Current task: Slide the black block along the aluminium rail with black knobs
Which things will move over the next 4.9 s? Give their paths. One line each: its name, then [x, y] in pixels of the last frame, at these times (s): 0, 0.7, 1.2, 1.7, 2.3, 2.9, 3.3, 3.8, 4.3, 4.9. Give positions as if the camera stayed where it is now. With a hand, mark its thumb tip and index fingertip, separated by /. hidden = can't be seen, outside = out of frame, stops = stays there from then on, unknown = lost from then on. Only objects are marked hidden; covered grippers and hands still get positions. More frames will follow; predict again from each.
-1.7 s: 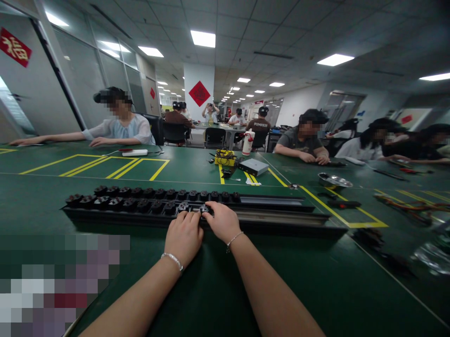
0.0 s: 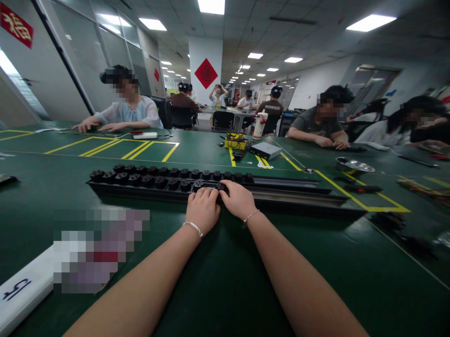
left hand: [216, 203]/[219, 196] [216, 203]/[218, 190] [214, 203]/[217, 189] [218, 198]/[218, 189] [214, 195]/[217, 195] [217, 199]/[218, 205] [217, 200]/[219, 207] [212, 194]/[218, 201] [215, 195]/[214, 206] [216, 199]/[219, 194]

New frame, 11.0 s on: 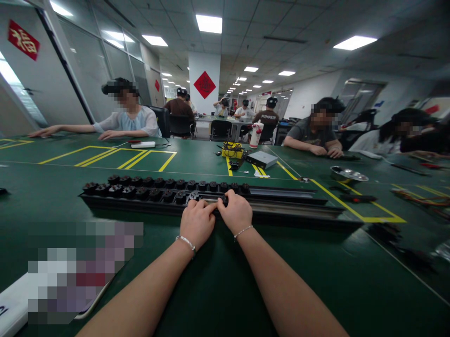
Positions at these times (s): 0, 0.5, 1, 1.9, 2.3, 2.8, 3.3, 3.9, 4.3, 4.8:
left hand: [211, 213]/[217, 205] [211, 213]/[217, 205] [211, 213]/[217, 206] [212, 215]/[218, 205] [214, 220]/[220, 202] [215, 219]/[221, 203] [210, 225]/[218, 221] [216, 220]/[221, 203] stops

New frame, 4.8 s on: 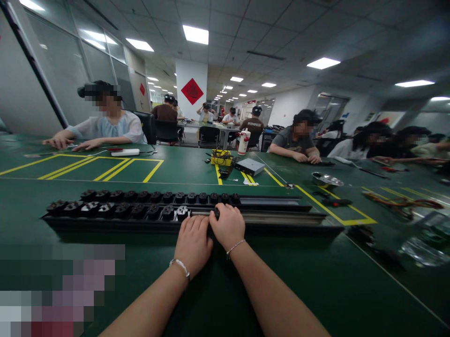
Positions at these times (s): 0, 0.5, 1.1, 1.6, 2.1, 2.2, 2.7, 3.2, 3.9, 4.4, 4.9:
right hand: [214, 212]/[215, 212] [215, 212]/[217, 208] [219, 224]/[218, 208] [222, 234]/[214, 219] [224, 232]/[215, 219] stops

